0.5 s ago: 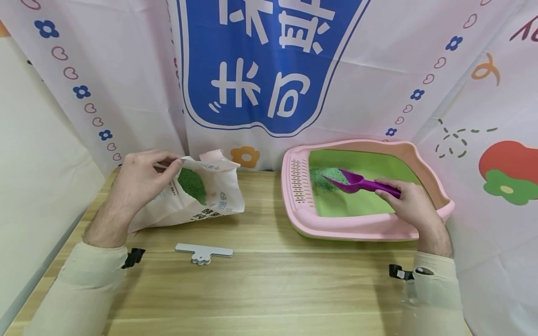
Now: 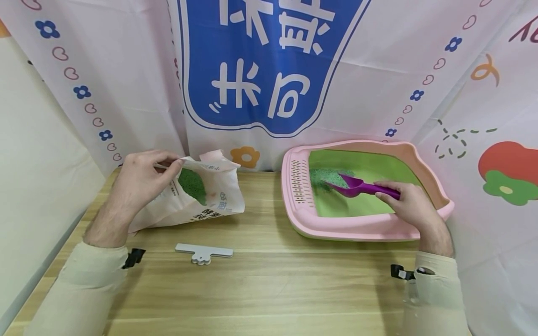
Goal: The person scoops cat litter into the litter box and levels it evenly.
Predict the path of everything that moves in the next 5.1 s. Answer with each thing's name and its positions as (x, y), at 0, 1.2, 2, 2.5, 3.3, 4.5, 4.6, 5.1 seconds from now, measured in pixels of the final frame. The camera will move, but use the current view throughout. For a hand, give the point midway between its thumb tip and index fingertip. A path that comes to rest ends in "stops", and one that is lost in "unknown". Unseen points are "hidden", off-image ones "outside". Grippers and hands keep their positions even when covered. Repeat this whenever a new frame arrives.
purple plastic scoop: (358, 188) (362, 193) (366, 192) (370, 191) (378, 188) (385, 182) (386, 182) (389, 179)
right hand: (367, 190) (370, 194) (374, 195) (378, 193) (386, 191) (389, 188) (389, 186) (391, 184)

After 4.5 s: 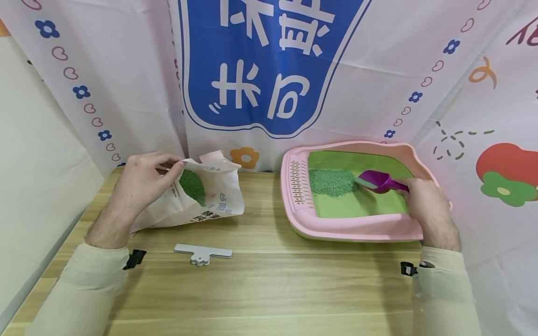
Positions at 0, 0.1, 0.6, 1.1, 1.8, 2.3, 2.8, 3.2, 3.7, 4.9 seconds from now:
purple plastic scoop: (384, 183) (385, 183) (388, 180) (385, 180) (359, 178) (352, 177) (354, 184) (358, 187) (369, 186) (353, 186)
right hand: (388, 188) (388, 187) (390, 185) (387, 184) (361, 181) (355, 180) (359, 194) (359, 199) (369, 198) (361, 194)

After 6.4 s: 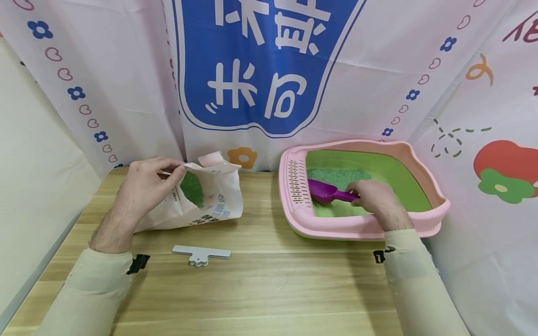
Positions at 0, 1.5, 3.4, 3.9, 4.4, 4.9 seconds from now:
purple plastic scoop: (330, 193) (341, 173) (324, 157) (304, 158) (284, 162) (270, 169)
right hand: (340, 201) (349, 180) (339, 166) (318, 166) (297, 171) (280, 177)

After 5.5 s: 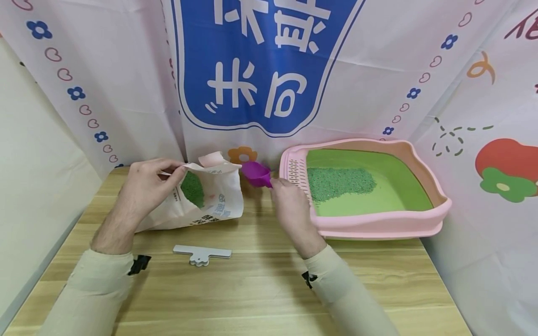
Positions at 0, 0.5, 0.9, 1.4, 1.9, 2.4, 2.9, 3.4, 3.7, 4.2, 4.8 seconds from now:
purple plastic scoop: (261, 176) (256, 188) (255, 192) (254, 196) (255, 198) stops
white cat litter bag: (193, 196) (193, 196) (193, 196) (193, 196) (193, 195) (193, 194) (196, 194) (196, 192) (193, 190) (188, 185) (187, 181)
left hand: (178, 168) (178, 168) (178, 168) (178, 168) (177, 165) (173, 162) (172, 157) (170, 152) (165, 151) (152, 151) (150, 188)
right hand: (264, 187) (257, 197) (254, 203) (249, 214) (245, 215) (239, 190) (235, 178) (225, 180) (225, 170) (224, 158) (220, 151)

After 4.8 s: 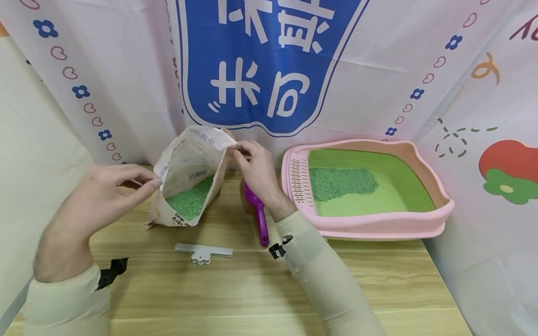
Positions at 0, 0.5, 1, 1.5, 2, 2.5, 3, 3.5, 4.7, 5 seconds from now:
left hand: (153, 186) (152, 201) (129, 174) (112, 164) (115, 162) (119, 161) (121, 164) (145, 167) (159, 168) (169, 170)
right hand: (223, 151) (228, 149) (240, 145) (245, 149) (243, 148) (235, 145) (219, 171) stops

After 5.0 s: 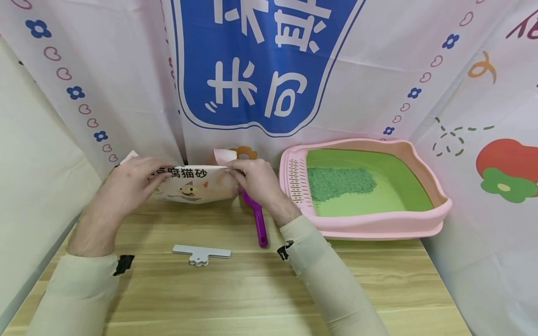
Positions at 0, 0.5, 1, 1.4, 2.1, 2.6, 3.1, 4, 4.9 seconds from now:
white bag clip: (201, 253) (201, 253) (201, 253) (201, 253) (202, 254) (203, 249) (204, 236) (185, 198) (157, 166)
left hand: (166, 171) (200, 202) (207, 228) (205, 254) (199, 260) (197, 254) (199, 240) (182, 200) (148, 161)

